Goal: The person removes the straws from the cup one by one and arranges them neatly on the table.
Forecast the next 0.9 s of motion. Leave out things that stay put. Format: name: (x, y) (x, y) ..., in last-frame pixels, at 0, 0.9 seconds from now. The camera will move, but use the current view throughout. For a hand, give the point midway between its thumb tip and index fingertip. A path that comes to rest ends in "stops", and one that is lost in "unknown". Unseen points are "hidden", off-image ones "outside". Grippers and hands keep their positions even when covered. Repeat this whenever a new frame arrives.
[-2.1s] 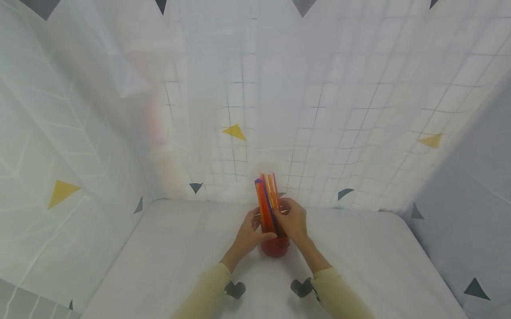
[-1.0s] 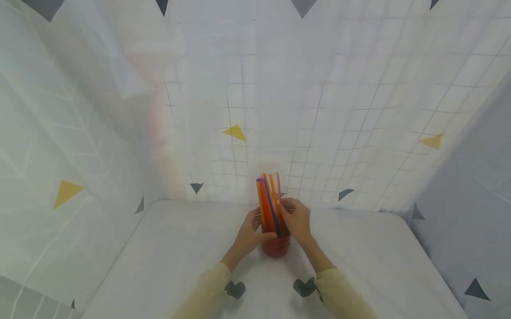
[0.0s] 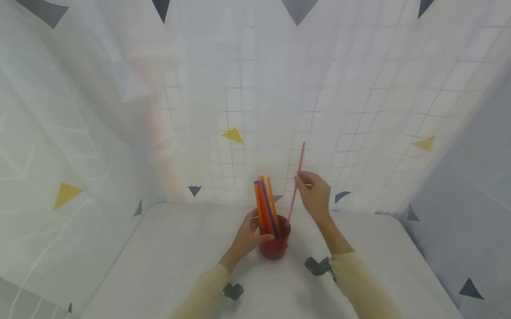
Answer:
pink straw: (297, 182) (305, 220)
right hand: (302, 175) (311, 208)

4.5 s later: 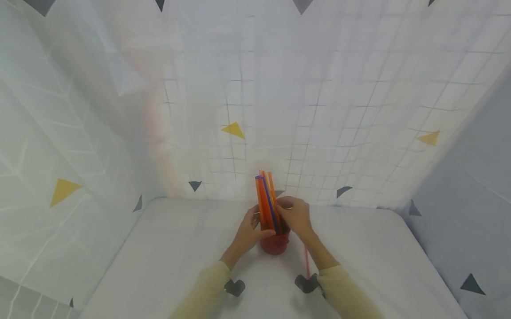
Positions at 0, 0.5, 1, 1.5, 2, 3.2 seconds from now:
yellow straw: hidden hidden hidden hidden (274, 200) (284, 181)
right hand: (280, 204) (279, 203) (277, 202) (276, 202) (279, 199) (289, 181)

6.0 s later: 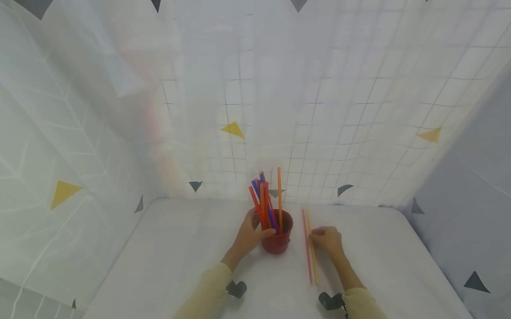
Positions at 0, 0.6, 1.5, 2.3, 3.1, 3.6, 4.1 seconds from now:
right hand: (318, 235) (316, 236) (308, 215) (279, 200) (273, 201) (273, 200) (276, 195)

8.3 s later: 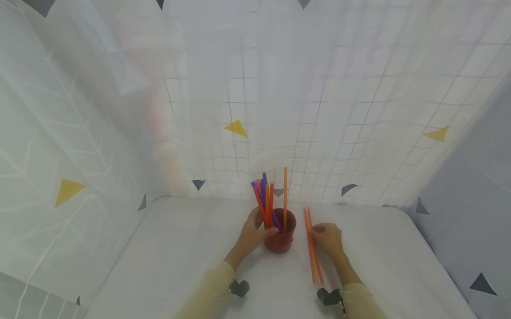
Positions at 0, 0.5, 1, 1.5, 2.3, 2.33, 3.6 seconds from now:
right hand: (317, 231) (319, 231) (321, 233) (319, 233) (314, 216) (313, 215) (276, 201)

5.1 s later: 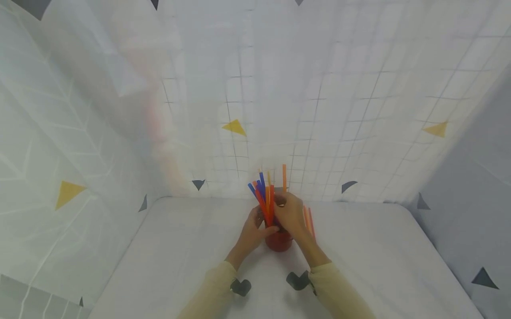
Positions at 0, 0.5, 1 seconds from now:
right hand: (276, 198) (278, 195) (283, 188)

